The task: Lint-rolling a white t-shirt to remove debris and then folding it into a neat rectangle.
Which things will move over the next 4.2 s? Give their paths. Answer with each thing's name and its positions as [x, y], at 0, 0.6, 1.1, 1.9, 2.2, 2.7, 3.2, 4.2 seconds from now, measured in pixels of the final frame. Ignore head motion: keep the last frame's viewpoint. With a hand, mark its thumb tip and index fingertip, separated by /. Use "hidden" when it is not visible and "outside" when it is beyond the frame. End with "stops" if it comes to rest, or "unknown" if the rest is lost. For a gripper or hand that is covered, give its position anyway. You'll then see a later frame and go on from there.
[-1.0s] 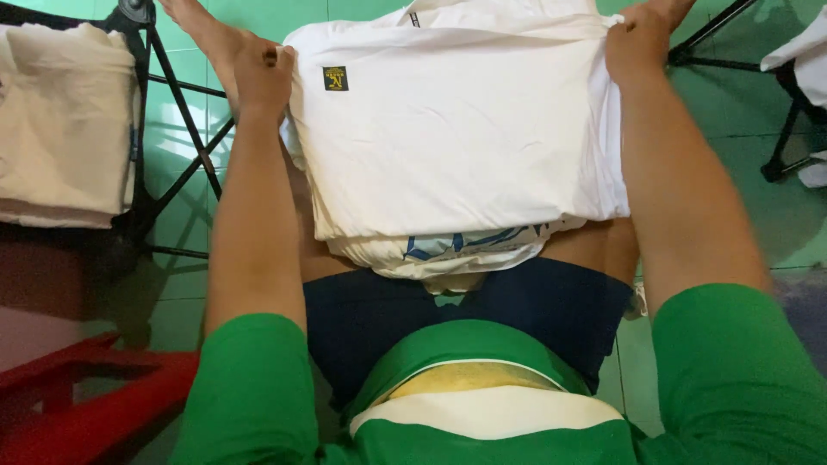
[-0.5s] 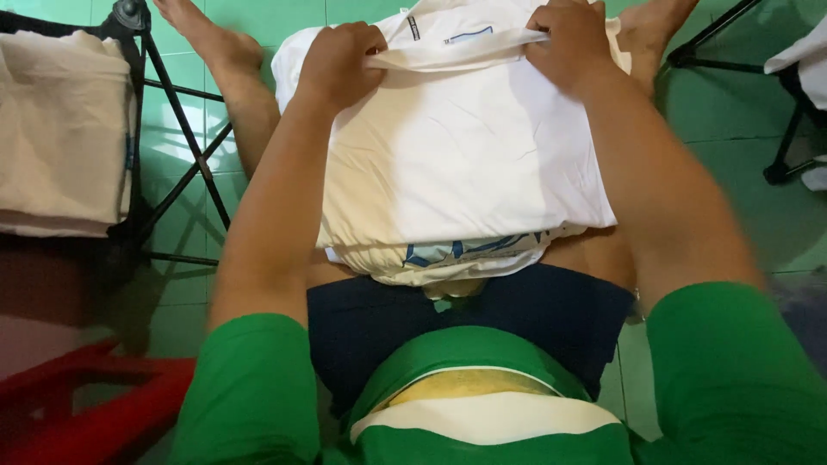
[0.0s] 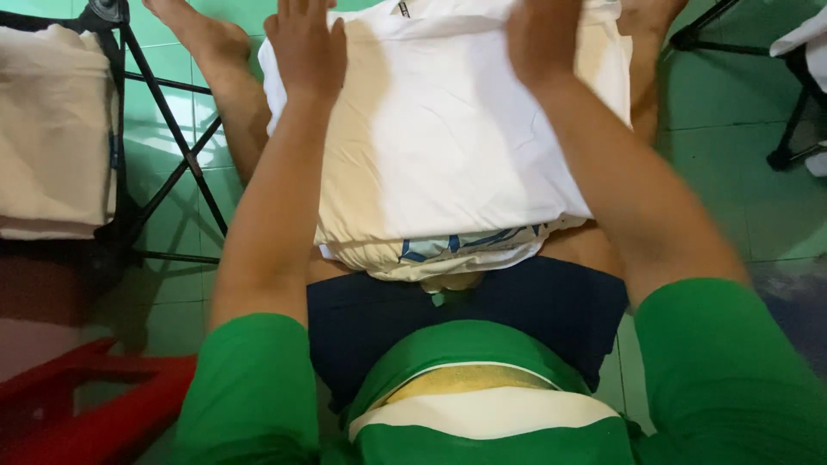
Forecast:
left hand: [336, 25]/[337, 13] [386, 97]/[367, 54] [288, 89]/[253, 67] [318, 219]/[313, 213] [313, 212]/[301, 202] [345, 221]/[338, 203] [343, 220]/[334, 203] [271, 102]/[267, 111]
right hand: [483, 37]/[483, 10] [531, 83]/[547, 34] [547, 82]/[565, 33] [366, 249]/[353, 200] [338, 226]/[331, 184] [569, 42]/[570, 5] [618, 8]/[602, 10] [573, 5]/outside

